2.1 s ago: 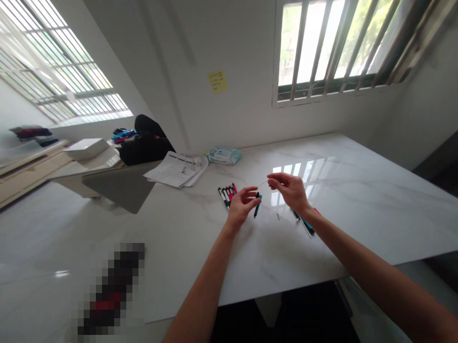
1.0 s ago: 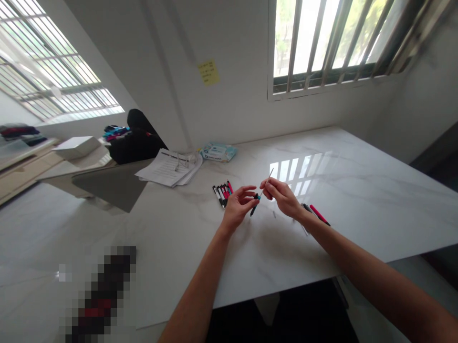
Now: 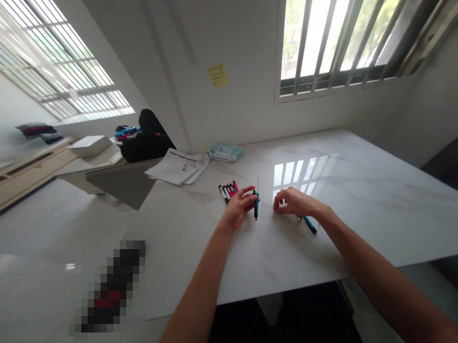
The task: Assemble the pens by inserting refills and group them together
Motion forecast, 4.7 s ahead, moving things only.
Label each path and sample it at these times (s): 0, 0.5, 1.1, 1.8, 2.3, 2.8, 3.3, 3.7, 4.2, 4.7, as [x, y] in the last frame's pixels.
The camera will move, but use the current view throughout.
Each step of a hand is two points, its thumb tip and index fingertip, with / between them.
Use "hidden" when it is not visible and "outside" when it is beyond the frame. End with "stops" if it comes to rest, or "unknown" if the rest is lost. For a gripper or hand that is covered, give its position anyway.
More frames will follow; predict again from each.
teal pen barrel: [256, 208] [259, 213] [259, 214] [262, 215] [261, 216] [256, 212] stops
black pen grip section: [255, 193] [261, 199] [262, 200] [265, 199] [277, 180] [279, 178] [280, 180] [281, 181] [280, 182] [269, 198]
thin pen refill: [258, 184] [267, 192] [269, 195] [271, 196] [272, 197] [268, 193] [269, 192] [269, 193] [269, 193] hidden
left hand: [258, 197]/[254, 187] [265, 204]/[262, 192] [266, 206]/[264, 193] [268, 208]/[265, 193] [268, 207]/[265, 193] stops
right hand: [277, 210]/[275, 211] [277, 182]/[275, 180] [275, 185]/[272, 178] [264, 203]/[264, 202] [283, 176]/[280, 173] [281, 180]/[282, 175] [281, 182]/[284, 174] [282, 183]/[281, 172] [282, 185]/[280, 173] [273, 198]/[268, 188]

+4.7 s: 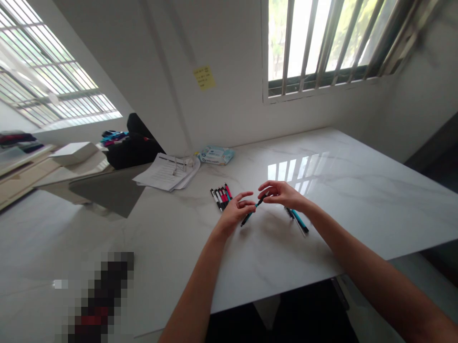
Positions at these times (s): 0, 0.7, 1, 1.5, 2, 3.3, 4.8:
teal pen barrel: [248, 215] [248, 215] [249, 213] [248, 214] [250, 213] [252, 207] [252, 204]
left hand: [257, 208]/[254, 194] [259, 209]/[255, 194] [259, 209]/[256, 194] [259, 210]/[255, 195] [258, 210]/[255, 195] [259, 209]/[256, 195] [257, 207]/[258, 205]
right hand: [264, 201]/[260, 191] [263, 203]/[260, 196] [263, 201]/[261, 198] [264, 204]/[261, 200] [264, 202]/[263, 201] [264, 202]/[262, 200] [263, 196]/[268, 201]

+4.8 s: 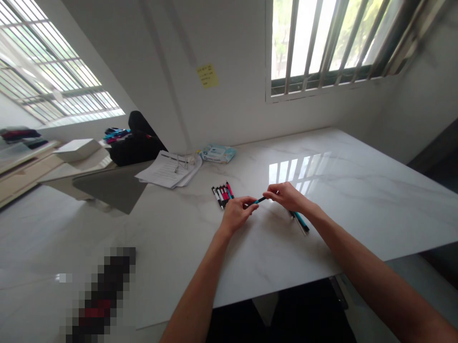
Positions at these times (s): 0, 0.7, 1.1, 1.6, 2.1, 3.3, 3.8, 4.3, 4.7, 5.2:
teal pen barrel: [253, 203] [249, 202] [242, 208] [244, 193] [232, 195] [232, 190] stops
black pen grip section: [261, 199] [257, 200] [254, 211] [253, 196] hidden hidden hidden hidden hidden hidden
black pen grip section: [291, 213] [291, 213] [291, 213] [291, 213] [291, 213] [277, 201] [258, 204] [254, 200] [258, 200] [258, 202]
left hand: [258, 205]/[259, 204] [248, 194]/[251, 191] [232, 188]/[238, 185] [216, 190]/[220, 186] [216, 191]/[219, 188] [255, 197]/[253, 192] [263, 204]/[259, 199] [259, 202]/[258, 198] [260, 203]/[260, 200] [262, 204]/[261, 201]
right hand: [264, 195]/[268, 200] [259, 196]/[265, 205] [259, 211]/[258, 211] [254, 198]/[254, 198] [237, 201]/[238, 200] [281, 208]/[272, 191] [277, 203]/[271, 198] [272, 192]/[271, 188] [266, 201]/[266, 195] [266, 201]/[266, 195]

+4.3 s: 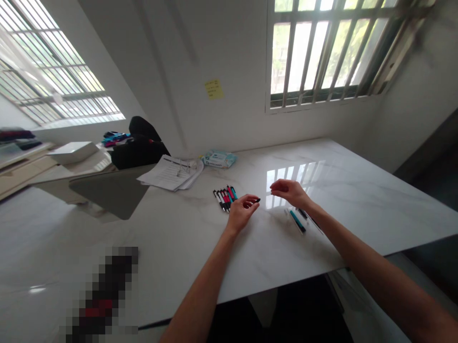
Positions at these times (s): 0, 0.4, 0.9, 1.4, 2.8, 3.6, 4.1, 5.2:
teal pen barrel: [297, 221] [297, 221] [297, 221] [297, 221] [297, 221] [270, 215] [265, 214] [266, 225]
black pen grip section: [255, 202] [259, 203] [259, 204] [260, 204] [255, 195] [262, 201] [257, 198] [268, 210]
left hand: [260, 204]/[259, 200] [261, 205]/[261, 203] [263, 206]/[262, 203] [263, 206]/[262, 203] [261, 199]/[259, 194] [267, 208]/[267, 203] [264, 205]/[262, 201] [272, 219]/[271, 216]
right hand: [272, 195]/[271, 191] [267, 203]/[267, 197] [266, 203]/[266, 198] [266, 200]/[264, 199] [305, 228]/[285, 199] [272, 229]/[265, 198] [291, 220]/[289, 214] [276, 211]/[273, 212]

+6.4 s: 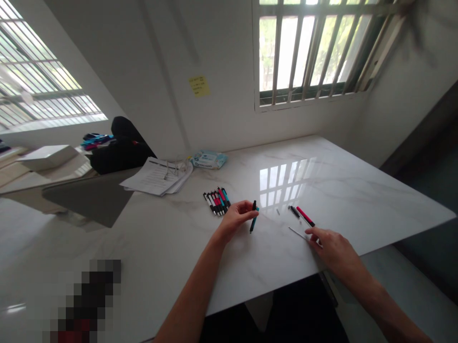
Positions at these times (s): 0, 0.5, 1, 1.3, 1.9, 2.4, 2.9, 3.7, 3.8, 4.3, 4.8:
teal pen barrel: [254, 222] [260, 224] [259, 220] [257, 215] [253, 222] [252, 224] [252, 223] [244, 215] stops
black pen grip section: [254, 206] [260, 211] [257, 208] [252, 205] [254, 205] [253, 205] [254, 205] [266, 178] [264, 181] [264, 183] [262, 189]
thin pen refill: [298, 233] [283, 202] [263, 202] [254, 197] [259, 199] [259, 199] [258, 200] [255, 197] stops
left hand: [260, 214]/[257, 212] [266, 220]/[264, 216] [263, 216]/[261, 213] [259, 211]/[257, 208] [258, 213]/[256, 212] [257, 212]/[257, 211] [257, 213]/[257, 211] [253, 208]/[249, 205] stops
right hand: [312, 239]/[304, 233] [280, 207]/[279, 209] [271, 207]/[268, 201] [280, 210]/[274, 208] [266, 185]/[267, 181] [263, 189]/[263, 183] [260, 198]/[257, 191] [271, 178]/[265, 178] [269, 179]/[261, 181] [270, 180]/[266, 180] [267, 182]/[262, 184]

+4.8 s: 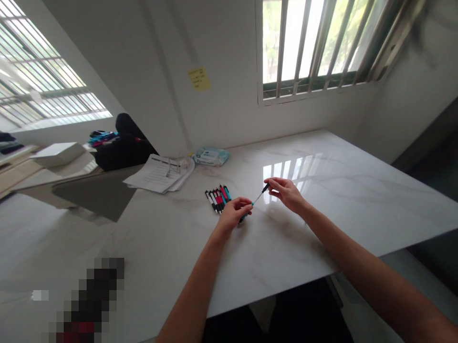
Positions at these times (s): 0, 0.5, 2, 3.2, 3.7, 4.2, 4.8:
black pen grip section: [266, 188] [265, 189] [258, 201] stops
right hand: [271, 181]/[265, 183] [269, 184]/[265, 183] [263, 197]/[265, 204] [262, 203]/[260, 200] [262, 201]/[263, 203] [260, 201]/[264, 206] [262, 201]/[264, 206]

